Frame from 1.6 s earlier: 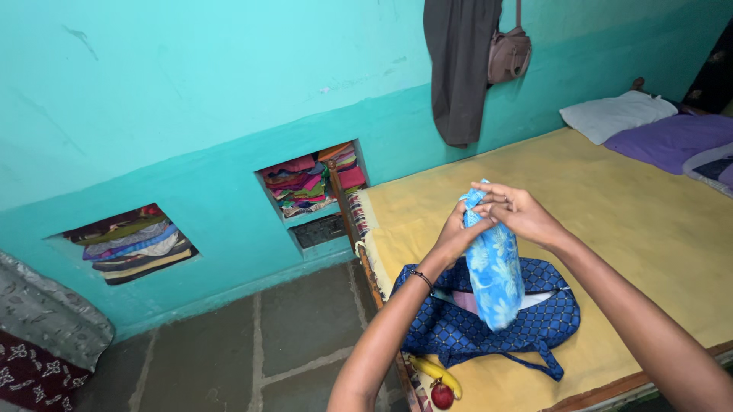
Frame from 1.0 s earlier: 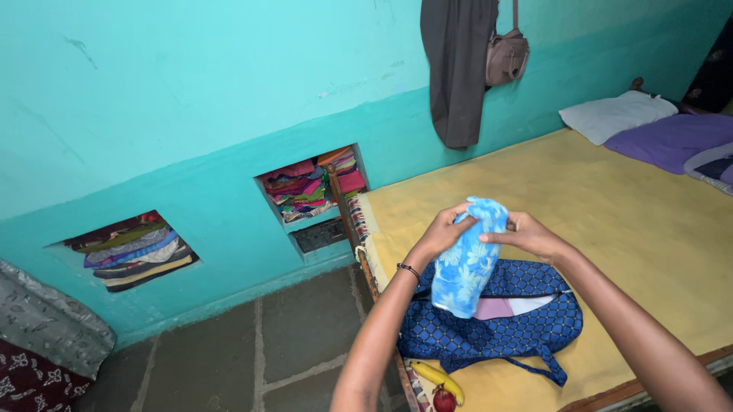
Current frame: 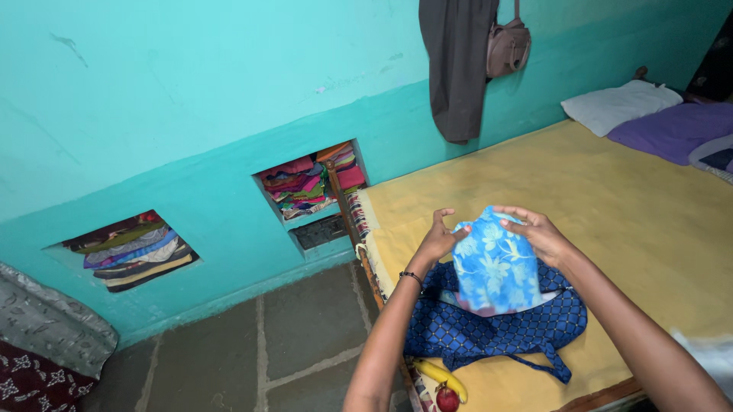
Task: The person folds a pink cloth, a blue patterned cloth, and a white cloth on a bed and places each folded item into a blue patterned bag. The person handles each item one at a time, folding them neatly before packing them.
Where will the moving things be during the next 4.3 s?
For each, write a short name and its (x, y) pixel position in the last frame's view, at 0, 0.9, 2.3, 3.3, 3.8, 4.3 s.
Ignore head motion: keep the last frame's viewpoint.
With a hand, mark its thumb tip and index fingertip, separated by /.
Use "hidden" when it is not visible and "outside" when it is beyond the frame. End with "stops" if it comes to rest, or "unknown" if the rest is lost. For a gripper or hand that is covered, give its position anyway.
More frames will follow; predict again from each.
light blue floral cloth: (496, 263) (482, 246) (490, 287) (509, 292) (480, 275) (469, 304)
dark blue patterned duffel bag: (493, 322) (493, 322) (493, 322) (476, 304) stops
left hand: (471, 230)/(449, 210) (462, 225)/(473, 213) (481, 249)/(476, 233) (451, 303)/(448, 293) (448, 267)/(445, 259) (450, 276)/(450, 269)
right hand: (501, 224)/(496, 209) (503, 238)/(494, 208) (501, 267)/(496, 271) (530, 289)/(525, 288) (492, 308)/(478, 285) (471, 333)/(467, 312)

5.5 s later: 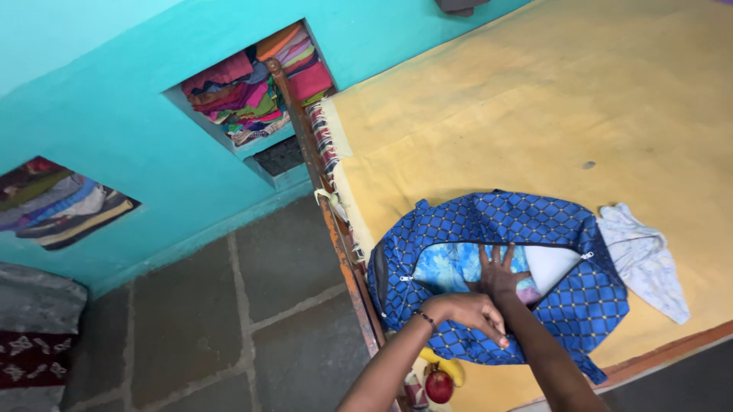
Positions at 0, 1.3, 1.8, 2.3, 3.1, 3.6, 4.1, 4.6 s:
light blue floral cloth: (460, 267) (485, 284) stops
white printed cloth: (643, 259) (633, 255) (658, 215) (645, 275) (622, 270) (486, 336) (578, 242) (711, 331)
dark blue patterned duffel bag: (499, 280) (513, 293) stops
left hand: (503, 340)/(502, 338) (585, 266)/(572, 224) (596, 262)/(586, 220) (661, 245)/(648, 174) (469, 234)/(464, 224) (497, 261)/(469, 169) (479, 250)/(473, 223) (556, 272)/(566, 217)
right hand: (464, 284)/(479, 244) (631, 253)/(634, 239) (667, 195)/(652, 189) (659, 222)/(631, 221) (684, 201)/(677, 198) (497, 206)/(495, 199) (648, 146)/(594, 146) outside

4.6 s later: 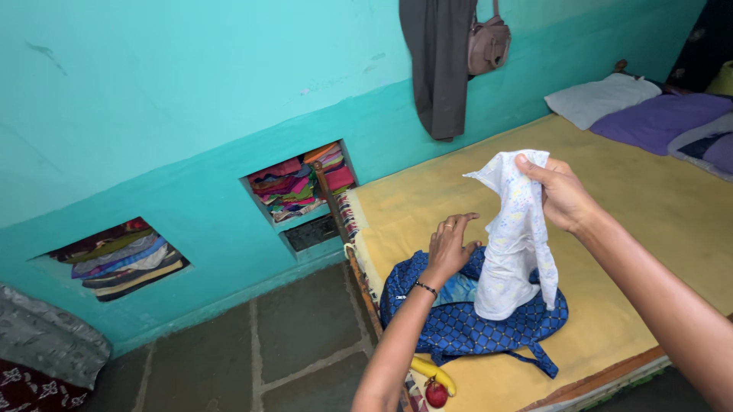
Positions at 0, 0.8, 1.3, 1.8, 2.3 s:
white printed cloth: (515, 235) (531, 222) (467, 258) (476, 244) (482, 271)
left hand: (478, 245)/(476, 214) (454, 204)/(442, 210) (438, 212)/(434, 203) (450, 206)/(447, 199) (453, 207)/(456, 197)
right hand: (524, 159)/(512, 168) (559, 175)/(552, 177) (524, 208)/(523, 205) (486, 197)/(481, 191) (472, 213)/(467, 206)

